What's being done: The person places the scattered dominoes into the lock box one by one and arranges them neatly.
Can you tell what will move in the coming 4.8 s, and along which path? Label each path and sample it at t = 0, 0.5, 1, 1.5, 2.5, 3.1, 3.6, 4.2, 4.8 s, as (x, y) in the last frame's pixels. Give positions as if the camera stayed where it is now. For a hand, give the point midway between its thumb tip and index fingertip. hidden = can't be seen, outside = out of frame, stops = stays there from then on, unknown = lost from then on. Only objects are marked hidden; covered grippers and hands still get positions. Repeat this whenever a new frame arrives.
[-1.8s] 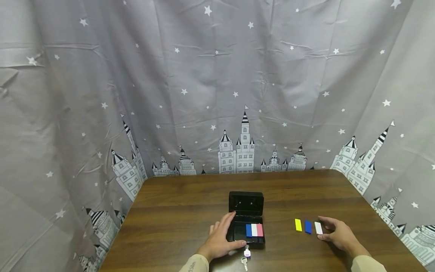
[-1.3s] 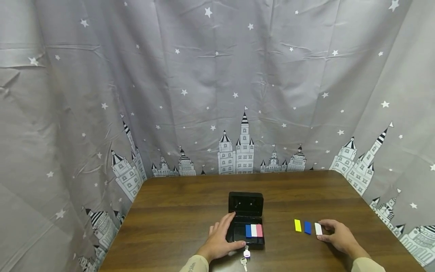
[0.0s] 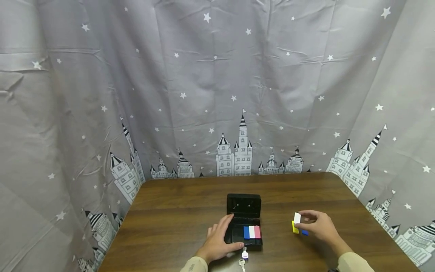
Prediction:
white domino: (297, 218) (279, 220) (265, 223) (255, 225) (237, 228) (233, 231) stops
right hand: (288, 219) (270, 221) (257, 223) (246, 225) (228, 229) (224, 232) (222, 234) (221, 233) (226, 228)

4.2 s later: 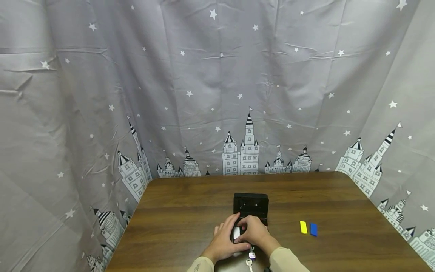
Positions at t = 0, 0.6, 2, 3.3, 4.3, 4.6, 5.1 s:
right hand: (228, 233) (233, 228) (244, 218) (260, 218) (272, 220) (277, 221) (290, 222)

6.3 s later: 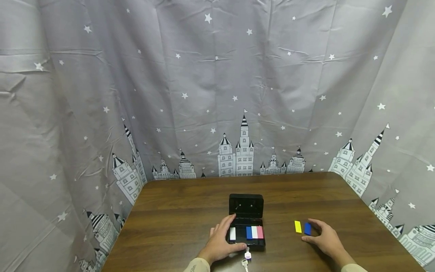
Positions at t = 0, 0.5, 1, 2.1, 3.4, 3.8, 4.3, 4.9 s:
blue domino: (307, 228) (307, 228) (307, 229) (300, 226) (278, 224) (273, 223) (268, 224) (262, 224)
right hand: (296, 228) (297, 228) (296, 229) (289, 226) (267, 223) (262, 223) (257, 224) (250, 224)

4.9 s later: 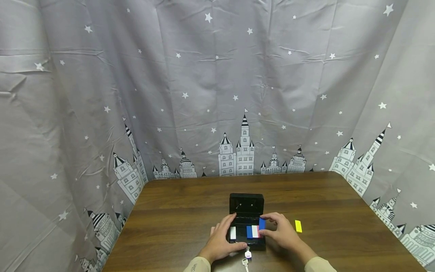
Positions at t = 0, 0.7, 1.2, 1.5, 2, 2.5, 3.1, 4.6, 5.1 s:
blue domino: (262, 224) (251, 226) (246, 228) (244, 230) (241, 232) stops
right hand: (251, 224) (240, 226) (235, 227) (233, 230) (230, 233) (228, 233) (227, 234) (234, 219) (240, 217)

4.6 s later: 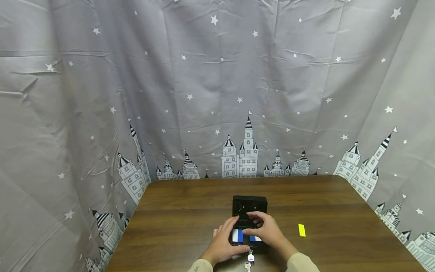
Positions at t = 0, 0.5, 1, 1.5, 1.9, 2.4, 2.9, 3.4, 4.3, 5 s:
right hand: (237, 221) (243, 219) (251, 219) (259, 218) (264, 220) (274, 219) (284, 226) (289, 228) (290, 230) (285, 230)

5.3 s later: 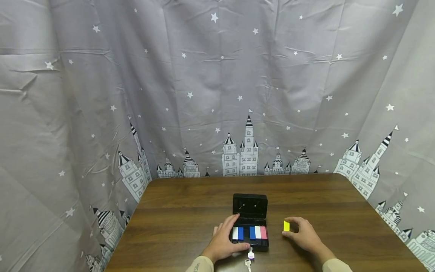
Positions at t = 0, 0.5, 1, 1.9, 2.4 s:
yellow domino: (286, 226) (270, 225) (260, 227) (246, 231) (246, 233)
right hand: (275, 226) (259, 225) (248, 229) (234, 232) (235, 234)

